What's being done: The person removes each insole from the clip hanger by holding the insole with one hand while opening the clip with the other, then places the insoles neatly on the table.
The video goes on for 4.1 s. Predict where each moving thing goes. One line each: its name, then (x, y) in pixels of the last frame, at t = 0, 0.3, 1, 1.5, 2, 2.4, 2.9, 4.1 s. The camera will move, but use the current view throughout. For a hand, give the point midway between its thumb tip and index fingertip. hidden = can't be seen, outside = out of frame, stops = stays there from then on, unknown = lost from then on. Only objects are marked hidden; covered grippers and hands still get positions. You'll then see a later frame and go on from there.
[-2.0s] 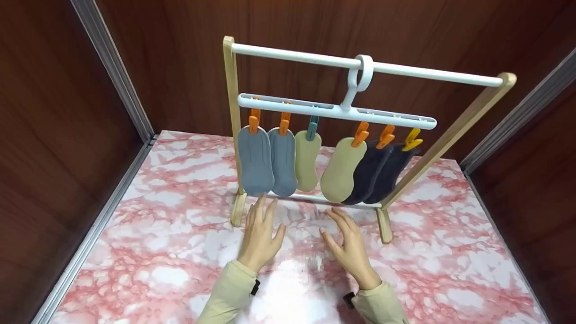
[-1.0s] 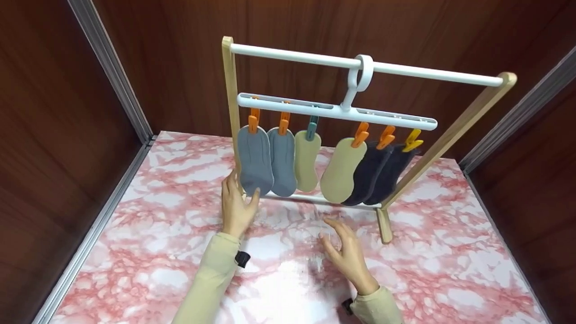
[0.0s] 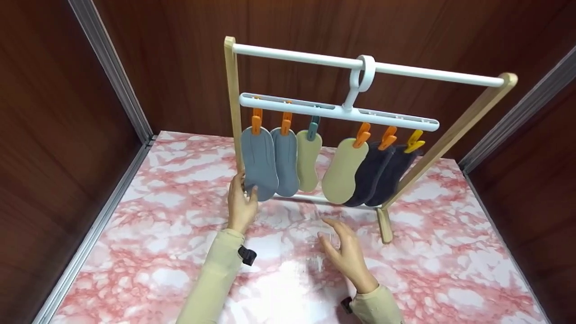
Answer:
gray-blue insole: (259, 163) (260, 167) (258, 173) (258, 176) (257, 178) (258, 178) (257, 179) (256, 191)
left hand: (255, 176) (254, 180) (254, 187) (253, 190) (253, 191) (253, 192) (252, 192) (250, 208)
right hand: (325, 223) (316, 213) (291, 180) (276, 148) (269, 138) (269, 132) (265, 130) (263, 122)

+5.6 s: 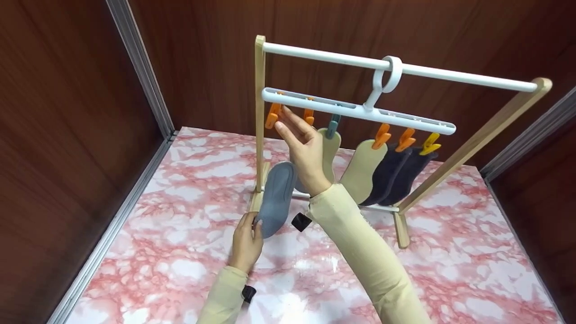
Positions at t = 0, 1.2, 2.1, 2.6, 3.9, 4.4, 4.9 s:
gray-blue insole: (277, 199) (280, 213) (285, 239) (285, 247) stops
left hand: (266, 215) (276, 231) (280, 252) (280, 258) (278, 258) (277, 250) (293, 226)
right hand: (286, 115) (307, 137) (315, 149) (317, 151) (321, 156) (326, 158) (330, 162)

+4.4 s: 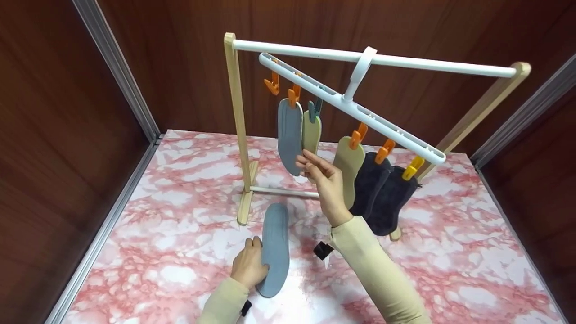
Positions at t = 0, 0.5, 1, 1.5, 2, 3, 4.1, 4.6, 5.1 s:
gray-blue insole: (290, 136) (290, 136) (290, 136) (290, 136) (290, 136) (290, 136) (306, 140) (305, 149) (302, 159)
left hand: (268, 250) (282, 225) (283, 192) (287, 179) (290, 165) (290, 146) (301, 154) (298, 160) (293, 161)
right hand: (310, 154) (315, 159) (317, 160) (319, 161) (319, 162) (326, 165) stops

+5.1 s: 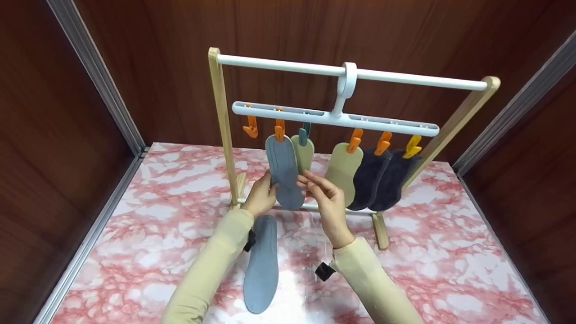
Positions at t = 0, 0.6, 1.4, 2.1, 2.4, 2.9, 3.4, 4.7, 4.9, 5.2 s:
gray-blue insole: (284, 172) (280, 177) (278, 179) (277, 182) (278, 186) (276, 195) (275, 198) (275, 212) (274, 215) (271, 216)
left hand: (281, 173) (276, 179) (274, 181) (273, 186) (274, 192) (273, 204) (271, 205) (269, 220) (267, 222) (265, 225)
right hand: (311, 175) (291, 147) (284, 130) (283, 129) (283, 129) (281, 129) (278, 130) (271, 129) (268, 134) (265, 141)

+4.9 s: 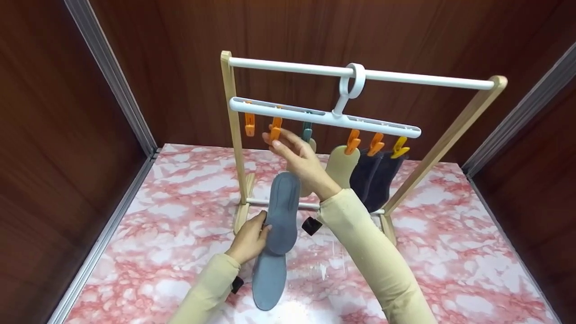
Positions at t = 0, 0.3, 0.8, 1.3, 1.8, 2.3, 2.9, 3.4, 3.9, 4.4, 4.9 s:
gray-blue insole: (283, 213) (279, 214) (274, 218) (272, 228) (271, 244) (271, 254) (270, 260) stops
left hand: (276, 220) (273, 223) (268, 231) (265, 237) (264, 248) (264, 255) (264, 261) (264, 260) (266, 261) (265, 255) (280, 259)
right hand: (277, 134) (274, 141) (273, 153) (280, 165) (293, 172) (298, 174) (301, 175) (303, 176) (306, 178) (313, 174) (323, 163)

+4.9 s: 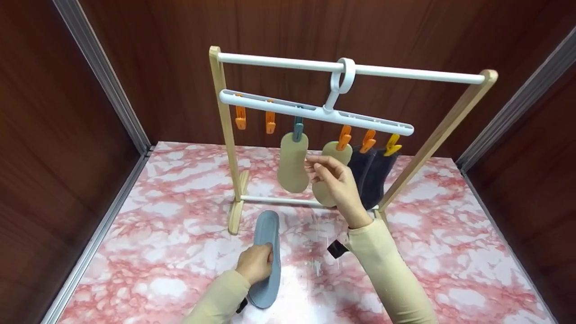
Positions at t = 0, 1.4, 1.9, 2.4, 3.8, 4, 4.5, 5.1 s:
beige insole: (292, 163) (292, 163) (291, 162) (292, 167) (291, 177) (291, 179) (283, 189) (279, 195)
left hand: (274, 255) (286, 173) (292, 170) (292, 177) (291, 185) (290, 188) (283, 199) (277, 205)
right hand: (316, 160) (315, 145) (310, 139) (306, 130) (306, 121) stops

